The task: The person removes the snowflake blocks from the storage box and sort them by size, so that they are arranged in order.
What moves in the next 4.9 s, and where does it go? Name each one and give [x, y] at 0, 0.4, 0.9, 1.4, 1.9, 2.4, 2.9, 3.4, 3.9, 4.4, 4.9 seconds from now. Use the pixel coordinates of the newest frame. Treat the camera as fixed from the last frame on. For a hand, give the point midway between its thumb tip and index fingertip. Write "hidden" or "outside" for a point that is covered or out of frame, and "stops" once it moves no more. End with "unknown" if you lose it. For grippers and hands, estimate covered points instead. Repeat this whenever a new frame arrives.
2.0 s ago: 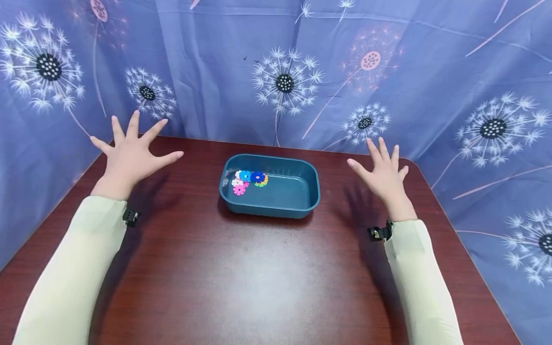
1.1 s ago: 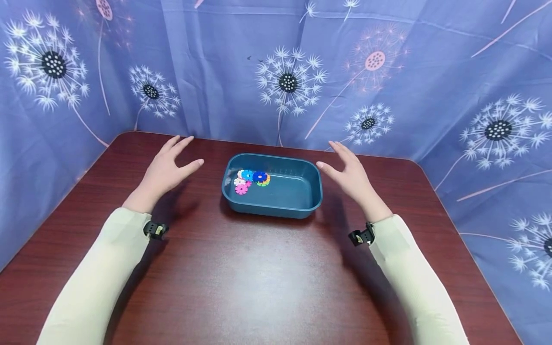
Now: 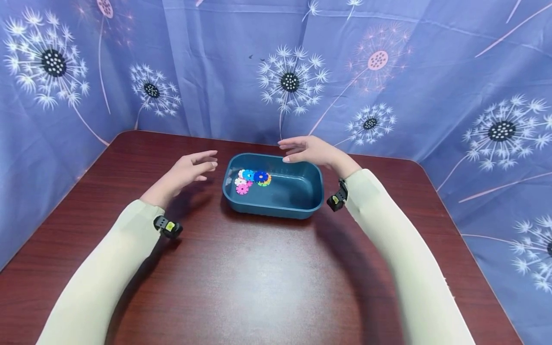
dark blue snowflake block: [260, 176] [260, 176] [260, 176] [260, 176] [260, 176] [255, 186] [256, 188] [257, 188] [259, 186] [260, 186] [260, 177]
left hand: [218, 158] [223, 163] [225, 168] [228, 173] stops
right hand: [285, 152] [275, 156] [270, 163] [267, 169] [266, 175] [257, 179] [259, 186] [260, 183] [262, 180] [263, 179] [263, 172]

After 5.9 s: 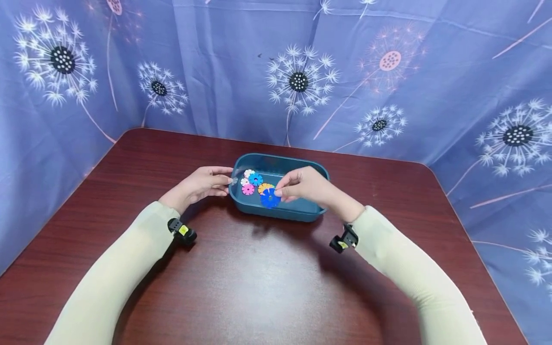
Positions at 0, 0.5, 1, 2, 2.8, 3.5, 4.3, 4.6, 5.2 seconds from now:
dark blue snowflake block: [271, 198] [256, 223] [236, 237] [232, 235] stops
right hand: [278, 193] [266, 221] [247, 235] [241, 234] [241, 234] [249, 194] [262, 160] [263, 168] [262, 176]

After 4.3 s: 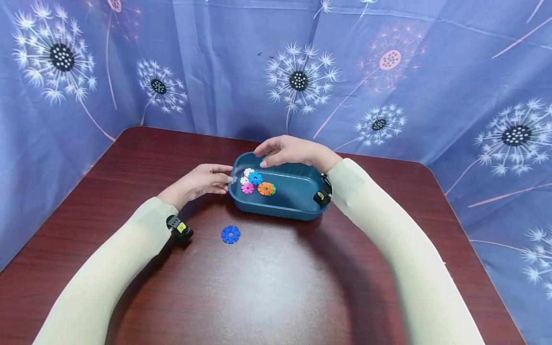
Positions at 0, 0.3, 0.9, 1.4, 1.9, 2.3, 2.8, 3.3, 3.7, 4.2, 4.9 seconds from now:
light blue snowflake block: [255, 178] [255, 178] [255, 178] [254, 179] [254, 181] [255, 184] [257, 179] [262, 172] [267, 167] [269, 198] [260, 228]
right hand: [261, 158] [263, 167] [262, 175] [258, 177] [256, 181] [258, 181] [262, 174] [266, 166] [273, 161] [277, 193] [270, 227]

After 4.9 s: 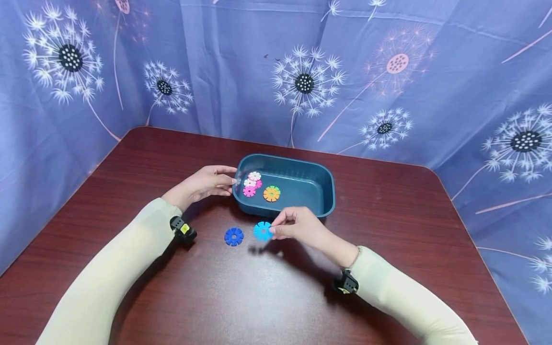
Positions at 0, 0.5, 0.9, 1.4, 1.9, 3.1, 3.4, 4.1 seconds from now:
light blue snowflake block: [264, 231] [261, 239] [258, 239] [256, 238] [253, 238] stops
right hand: [274, 230] [270, 240] [267, 239] [264, 239] [262, 240] [264, 232] [273, 204] [276, 177]

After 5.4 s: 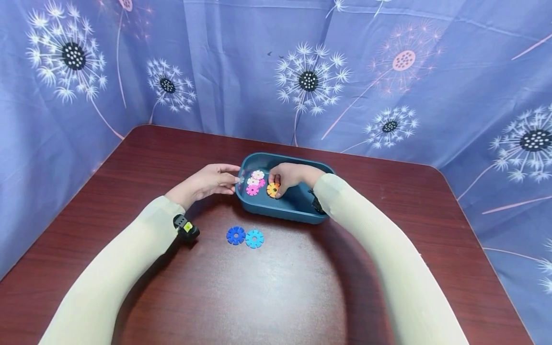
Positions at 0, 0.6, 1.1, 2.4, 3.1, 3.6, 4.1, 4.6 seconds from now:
yellow snowflake block: [274, 190] [277, 184] [281, 166] [281, 237] [275, 242] stops
right hand: [277, 191] [282, 179] [289, 164] [290, 238] [285, 243] stops

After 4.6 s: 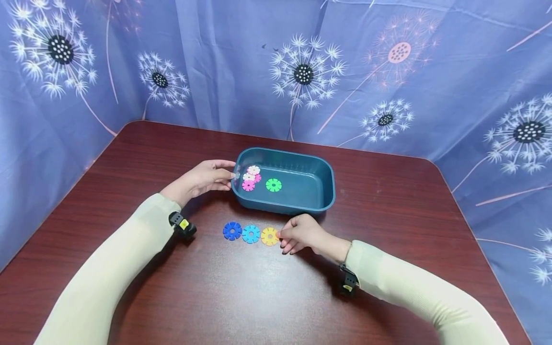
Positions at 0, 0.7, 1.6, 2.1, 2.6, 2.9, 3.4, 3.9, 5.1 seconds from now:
green snowflake block: [273, 185] [273, 185] [273, 185] [273, 185] [273, 185] [273, 185] [275, 185] [274, 184] [297, 188]
right hand: [281, 237] [288, 191] [280, 150] [278, 169] [275, 179] [275, 185] [277, 181] [278, 179] [306, 184]

